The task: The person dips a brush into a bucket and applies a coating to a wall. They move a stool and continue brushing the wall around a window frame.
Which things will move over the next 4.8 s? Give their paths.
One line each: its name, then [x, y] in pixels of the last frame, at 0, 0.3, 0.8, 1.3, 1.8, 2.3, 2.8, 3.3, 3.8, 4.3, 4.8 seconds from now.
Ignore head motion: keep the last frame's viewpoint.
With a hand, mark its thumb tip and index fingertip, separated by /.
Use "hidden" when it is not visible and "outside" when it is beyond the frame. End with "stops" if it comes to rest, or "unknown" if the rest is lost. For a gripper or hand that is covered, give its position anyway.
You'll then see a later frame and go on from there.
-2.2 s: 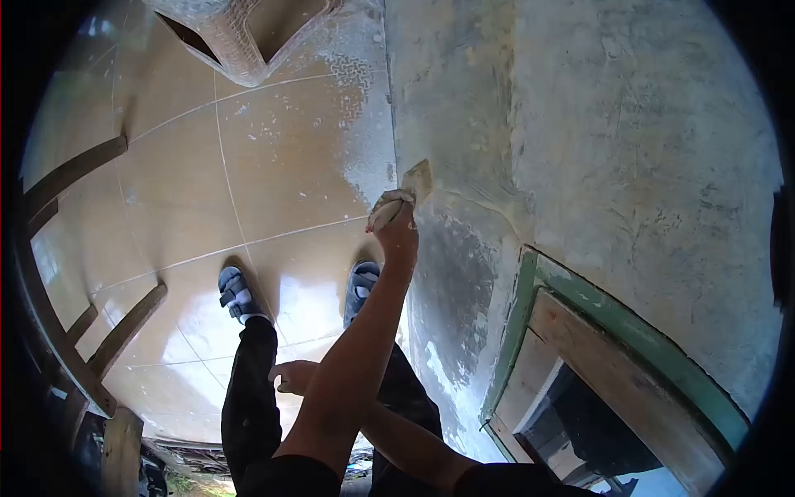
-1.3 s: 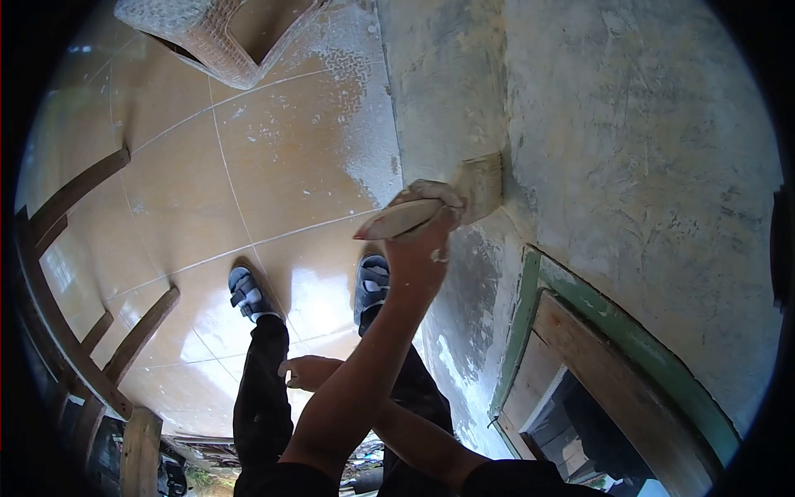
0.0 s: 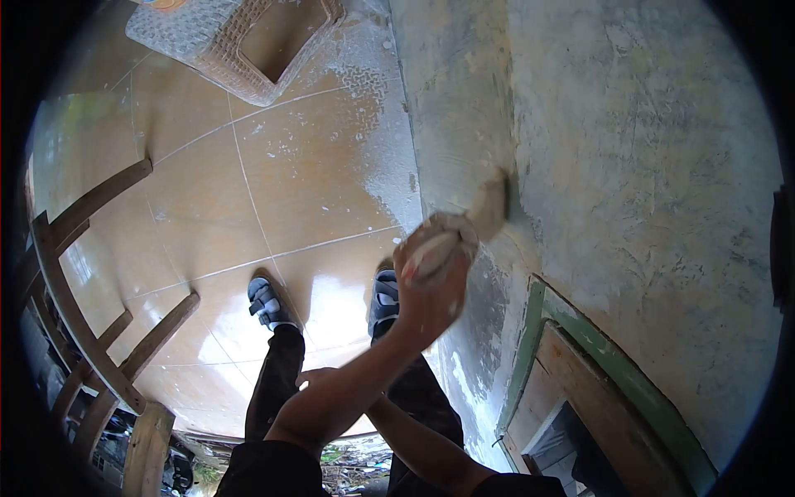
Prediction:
wide flat paintbrush: [465, 231] [414, 164] [447, 158] [136, 480] hidden hidden hidden hidden hidden hidden hidden
left hand: [461, 258]/[466, 245] [420, 163]/[419, 155] [455, 176]/[454, 171] unknown
right hand: [304, 390]/[298, 376] [292, 370]/[288, 356] [300, 371]/[295, 357] [423, 459]/[418, 445] outside unknown

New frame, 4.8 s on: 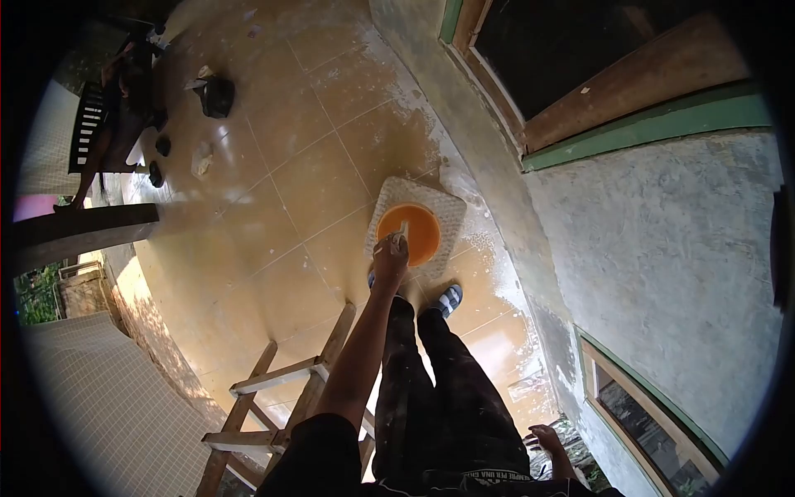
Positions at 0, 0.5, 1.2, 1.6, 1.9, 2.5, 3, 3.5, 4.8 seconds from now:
wide flat paintbrush: [400, 237] [413, 234] [412, 237] [388, 252] [401, 236] [378, 291] [415, 391] [533, 351] [557, 324]
left hand: [403, 239]/[397, 238] [416, 234]/[412, 230] [393, 238]/[398, 239] [354, 259]/[371, 255] [384, 237]/[385, 233] [342, 307]/[354, 294] [390, 404]/[401, 388] [531, 356]/[528, 345] [560, 325]/[555, 321]
right hand: [533, 430]/[528, 429] [515, 428]/[510, 427] [517, 429]/[512, 428] [521, 429]/[517, 427] [528, 425]/[524, 423] [522, 443]/[518, 441] [552, 440]/[551, 436] [577, 403]/[575, 399] [584, 402]/[581, 400]

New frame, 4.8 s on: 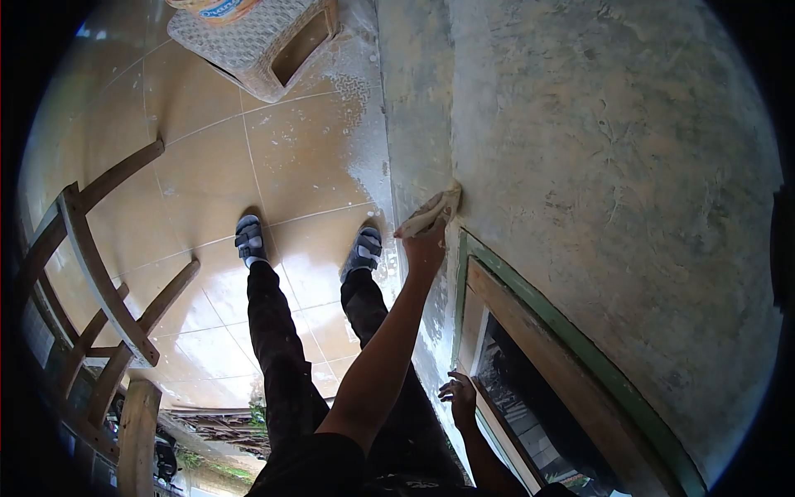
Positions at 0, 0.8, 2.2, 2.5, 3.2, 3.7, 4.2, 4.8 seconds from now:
wide flat paintbrush: [434, 211] [414, 193] [410, 145] [423, 163] [401, 98] [409, 92] [410, 70] [415, 93]
left hand: [440, 215]/[431, 206] [427, 195]/[420, 193] [412, 136]/[405, 136] [435, 151]/[420, 154] [400, 88]/[407, 91] [406, 76]/[402, 82] [414, 51]/[407, 64] [422, 74]/[410, 85]
right hand: [454, 382]/[449, 375] [455, 382]/[449, 373] [474, 353]/[468, 343] [474, 353]/[469, 342] [470, 351]/[466, 341] [469, 350]/[465, 339] stops

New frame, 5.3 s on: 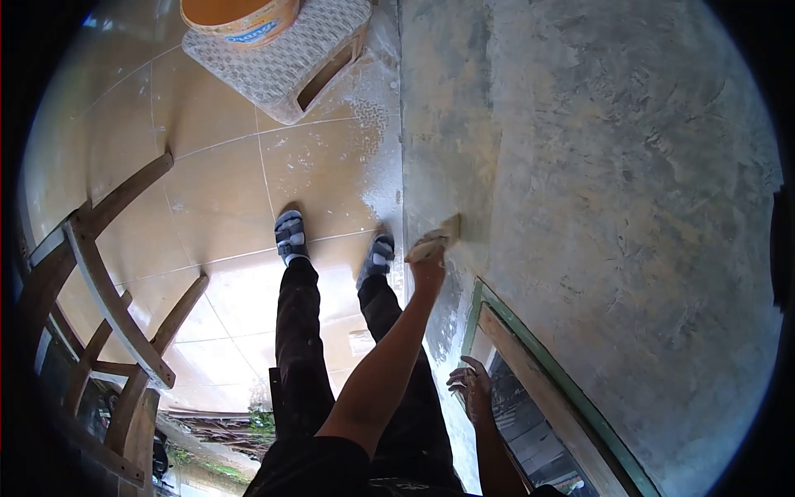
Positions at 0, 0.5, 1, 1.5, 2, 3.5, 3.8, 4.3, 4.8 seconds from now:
wide flat paintbrush: [436, 239] [465, 290] [452, 249] [440, 217] [420, 222] [433, 253] [454, 285] [462, 237] [443, 192]
left hand: [442, 248]/[443, 242] [474, 300]/[470, 288] [458, 265]/[461, 257] [450, 231]/[449, 224] [416, 228]/[408, 216] [440, 267]/[441, 264] [459, 296]/[460, 298] [469, 250]/[469, 254] [451, 201]/[450, 199]
right hand: [467, 370]/[462, 359] [469, 368]/[464, 359] [471, 373]/[465, 363] [472, 372]/[467, 362] [481, 366]/[475, 357] [479, 361]/[470, 354] [472, 356]/[463, 348] [464, 305]/[457, 292] [440, 314]/[433, 303]

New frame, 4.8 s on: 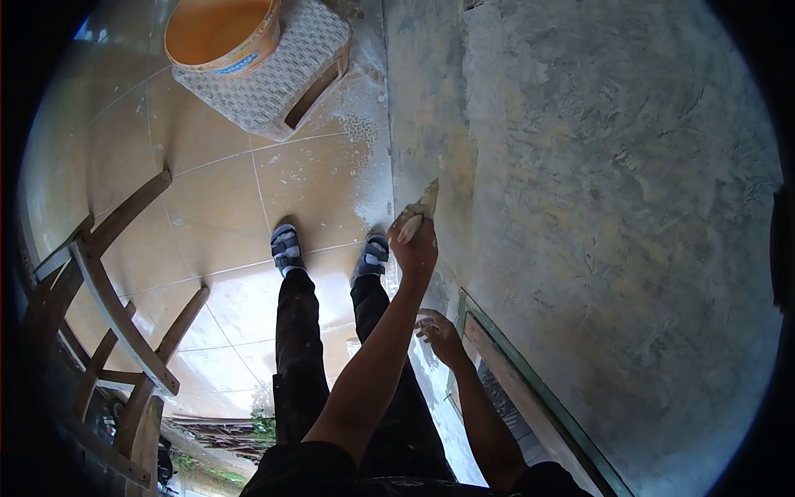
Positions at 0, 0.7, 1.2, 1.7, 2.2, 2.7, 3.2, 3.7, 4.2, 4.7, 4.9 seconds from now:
wide flat paintbrush: [420, 211] [415, 129] [427, 91] [431, 138] [426, 150] [424, 28] [433, 70] [433, 97] outside [433, 58] outside
left hand: [428, 220]/[427, 218] [398, 133]/[400, 130] [425, 74]/[427, 77] [432, 124]/[429, 125] [427, 138]/[419, 138] [422, 19]/[420, 21] [436, 63]/[435, 64] [437, 93]/[428, 94] [420, 1]/[414, 1] [439, 64]/[430, 54] outside
right hand: [423, 325]/[418, 314] [419, 305]/[414, 293] [434, 291]/[429, 280] [428, 295]/[423, 285] [434, 293]/[429, 284] [444, 292]/[438, 281] [448, 288]/[443, 278] [441, 291]/[434, 281] [443, 286]/[437, 274] [446, 288]/[441, 277] unknown

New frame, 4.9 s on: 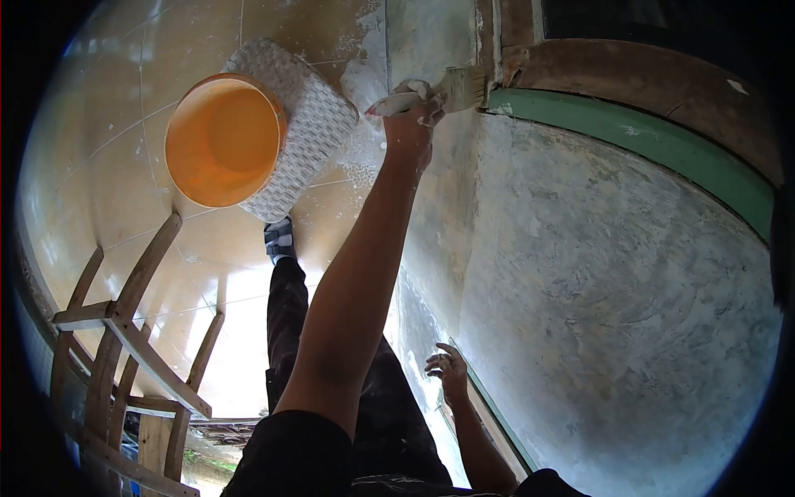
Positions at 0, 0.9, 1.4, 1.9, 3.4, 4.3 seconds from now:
wide flat paintbrush: [435, 96] [434, 192] [413, 156] [412, 236] [463, 223] [422, 119]
left hand: [444, 110]/[430, 101] [449, 202]/[440, 196] [426, 172]/[418, 164] [423, 245]/[424, 249] [461, 227]/[462, 228] [439, 129]/[433, 118]

